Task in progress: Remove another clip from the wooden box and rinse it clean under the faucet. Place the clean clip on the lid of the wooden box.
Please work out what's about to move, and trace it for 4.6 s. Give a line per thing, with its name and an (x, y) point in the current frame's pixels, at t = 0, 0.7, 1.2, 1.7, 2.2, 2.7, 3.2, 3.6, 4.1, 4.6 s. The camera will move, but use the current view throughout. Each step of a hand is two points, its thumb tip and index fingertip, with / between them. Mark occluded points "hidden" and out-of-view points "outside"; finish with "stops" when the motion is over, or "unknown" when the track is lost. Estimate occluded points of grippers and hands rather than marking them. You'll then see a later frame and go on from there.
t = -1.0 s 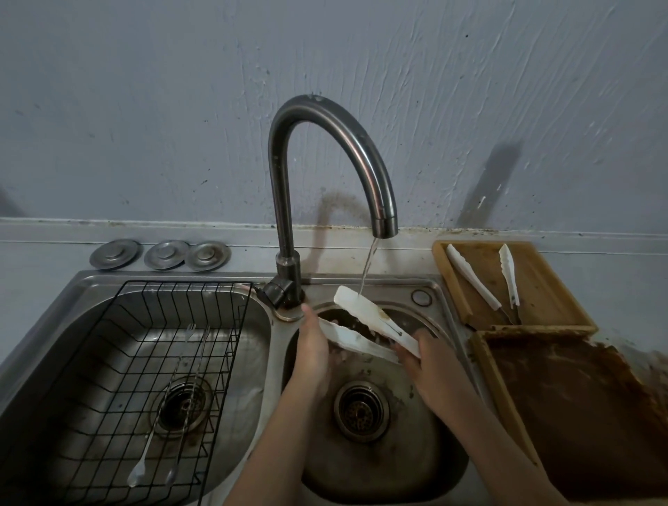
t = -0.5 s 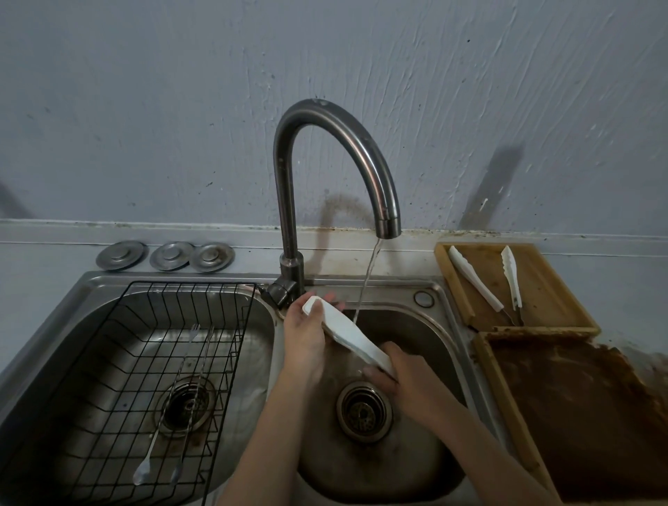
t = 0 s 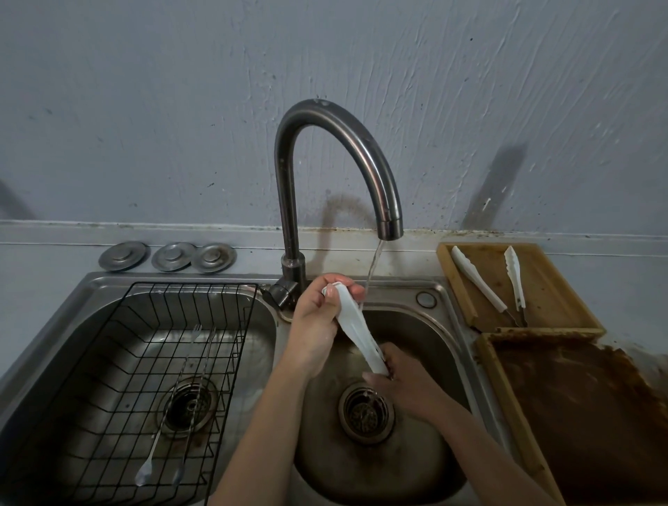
white-tipped metal tongs: (363, 338) (366, 325) (370, 323) (365, 316) (362, 318) (366, 331) (362, 343) (377, 338) (373, 349) (388, 371)
left hand: (332, 282)/(349, 289) (303, 323)/(314, 315) (310, 310)/(306, 293) (349, 357)/(364, 353) (337, 336)/(359, 342) (300, 303)/(305, 305) (348, 288)/(356, 299) (294, 323)/(276, 324) (274, 292)/(258, 291) (280, 295)/(261, 284)
right hand: (360, 372)/(367, 360) (391, 333)/(400, 320) (399, 345)/(397, 309) (353, 285)/(361, 277) (359, 274)/(361, 277) (380, 319)/(394, 340) (361, 313)/(363, 370) (379, 317)/(365, 362) (374, 327)/(366, 373) (387, 356)/(392, 371)

